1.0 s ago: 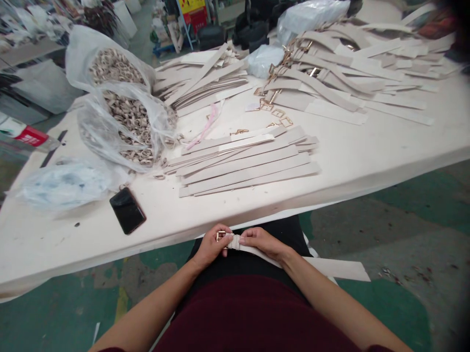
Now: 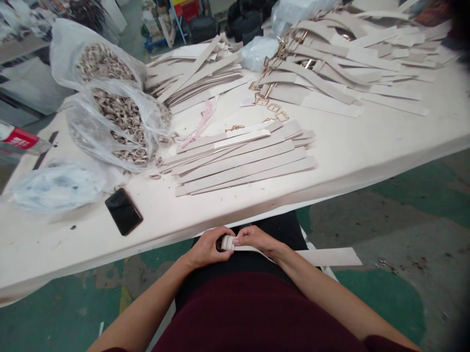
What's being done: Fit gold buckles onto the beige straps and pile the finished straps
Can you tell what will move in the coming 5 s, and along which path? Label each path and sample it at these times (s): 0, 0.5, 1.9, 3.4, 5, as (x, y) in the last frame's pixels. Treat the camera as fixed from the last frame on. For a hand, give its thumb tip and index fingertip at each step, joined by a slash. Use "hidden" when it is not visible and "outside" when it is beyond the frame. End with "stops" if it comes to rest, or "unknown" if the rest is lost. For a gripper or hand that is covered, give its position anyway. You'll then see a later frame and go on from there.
gold buckle: (221, 242) (221, 243) (221, 252) (227, 239) hidden
left hand: (230, 252)/(235, 239) (234, 253)/(236, 240) (232, 242)/(235, 244) (239, 254)/(239, 241) (210, 192)/(214, 191)
right hand: (235, 243)/(239, 243) (234, 243)/(238, 245) (233, 253)/(239, 256) (237, 243)/(243, 247) (252, 102)/(247, 93)

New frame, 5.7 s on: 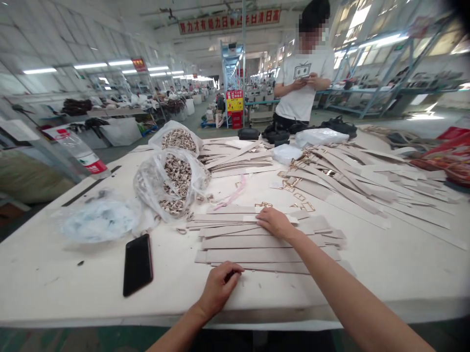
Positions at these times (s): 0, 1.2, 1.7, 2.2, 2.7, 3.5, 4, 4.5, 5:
beige strap: (283, 224) (289, 303) (271, 320) (272, 289) (273, 291) (279, 298) (283, 303) (284, 305) (290, 308)
left hand: (237, 275)/(243, 273) (252, 260)/(252, 252) (250, 285)/(246, 284) (186, 219)/(190, 217) (184, 223)/(186, 213) (192, 237)/(194, 234) (184, 234)/(188, 233) (196, 221)/(197, 221) (193, 221)/(194, 221)
right hand: (258, 221)/(256, 220) (272, 278)/(268, 288) (249, 299)/(248, 309) (253, 273)/(250, 269) stops

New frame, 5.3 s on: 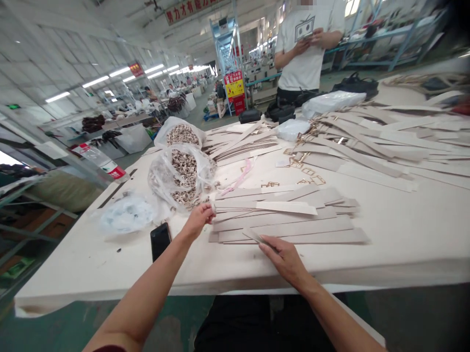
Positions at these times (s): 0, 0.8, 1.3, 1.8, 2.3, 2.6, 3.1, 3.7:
beige strap: (308, 282) (324, 271) (313, 276) (296, 267) (304, 239) (303, 239) (303, 237) (316, 248)
small beige keeper loop: (213, 207) (245, 249) (257, 245) (278, 242) (300, 233) (299, 233) (299, 232) (312, 239)
left hand: (215, 210)/(216, 213) (250, 246)/(247, 246) (256, 242)/(258, 243) (271, 242)/(273, 250) (273, 180)/(272, 180) (270, 181)/(270, 180) (270, 180)/(267, 179) (267, 196)/(265, 194)
right hand: (262, 245)/(257, 238) (272, 260)/(261, 250) (265, 254)/(257, 243) (272, 248)/(270, 226) (290, 231)/(284, 231) (290, 232)/(284, 231) (291, 232)/(285, 230) (301, 236)/(298, 230)

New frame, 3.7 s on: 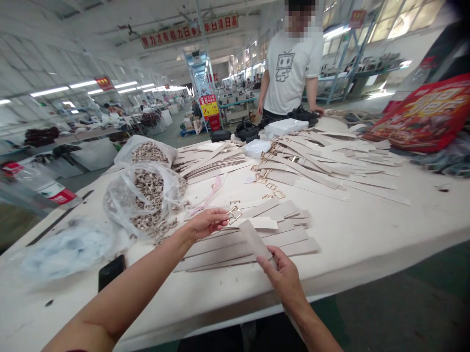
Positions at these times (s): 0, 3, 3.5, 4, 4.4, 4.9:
beige strap: (275, 268) outside outside (212, 351) (225, 242) (227, 239)
gold buckle: (234, 214) outside outside (194, 343) (183, 274) (184, 274)
small beige keeper loop: (271, 259) hidden hidden hidden (195, 265) (197, 264)
left hand: (229, 218)/(228, 216) outside outside outside/(200, 349) (183, 270)/(184, 273) (185, 271)/(187, 273)

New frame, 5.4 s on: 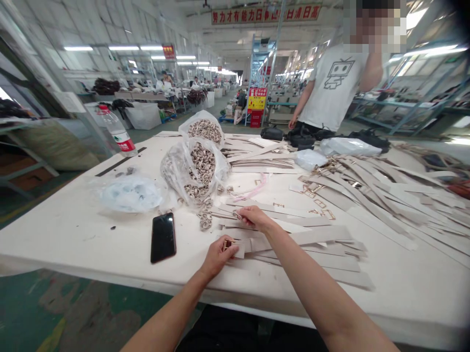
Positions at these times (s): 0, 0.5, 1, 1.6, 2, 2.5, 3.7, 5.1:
beige strap: (297, 238) (276, 227) (273, 229) (276, 229) (291, 230) (296, 294) (271, 350) outside
gold buckle: (228, 243) (223, 239) (226, 246) (228, 246) (256, 262) (269, 287) hidden (249, 322)
small beige keeper loop: (250, 244) hidden hidden hidden hidden (305, 296) hidden (264, 335)
small beige keeper loop: (237, 214) (243, 243) (240, 245) (240, 248) (270, 256) (281, 287) hidden (258, 327)
left hand: (237, 246)/(234, 247) (232, 238)/(229, 240) (233, 243)/(235, 241) (238, 245)/(236, 242) (264, 252)/(262, 249) (279, 280)/(273, 280) (256, 349)/(258, 342) (264, 349)/(261, 323)
right hand: (237, 210)/(240, 217) (243, 242)/(246, 245) (241, 245)/(242, 247) (241, 247)/(246, 243) (268, 270)/(268, 246) (302, 327)/(292, 296) (264, 348)/(258, 349) (270, 332)/(276, 347)

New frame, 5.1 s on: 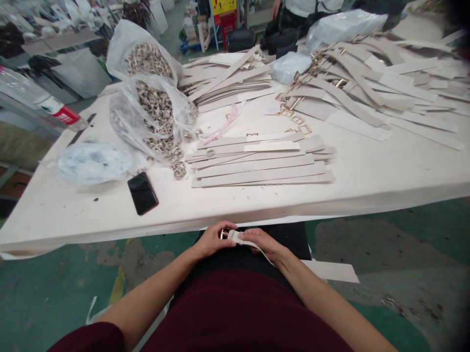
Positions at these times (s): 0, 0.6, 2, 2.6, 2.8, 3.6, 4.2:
beige strap: (294, 266) (297, 267) (299, 261) (297, 262) (298, 261) (298, 263) (283, 260)
gold buckle: (224, 234) (226, 240) (227, 240) (228, 241) (227, 245) (230, 244) (234, 228)
small beige keeper loop: (236, 238) (237, 243) (238, 243) (239, 248) (238, 246) (239, 242) (239, 239)
small beige keeper loop: (231, 235) (233, 242) (233, 242) (234, 248) (233, 245) (235, 242) (234, 237)
left hand: (235, 245)/(235, 232) (235, 248)/(238, 239) (236, 243)/(235, 238) (235, 243)/(234, 242) (231, 243)/(234, 232) (242, 253)/(247, 239) (232, 239)/(237, 222)
right hand: (239, 235)/(247, 242) (239, 240)/(245, 245) (236, 242)/(245, 245) (237, 250)/(247, 253) (238, 246)/(248, 250) (243, 243)/(248, 248) (243, 241)/(246, 246)

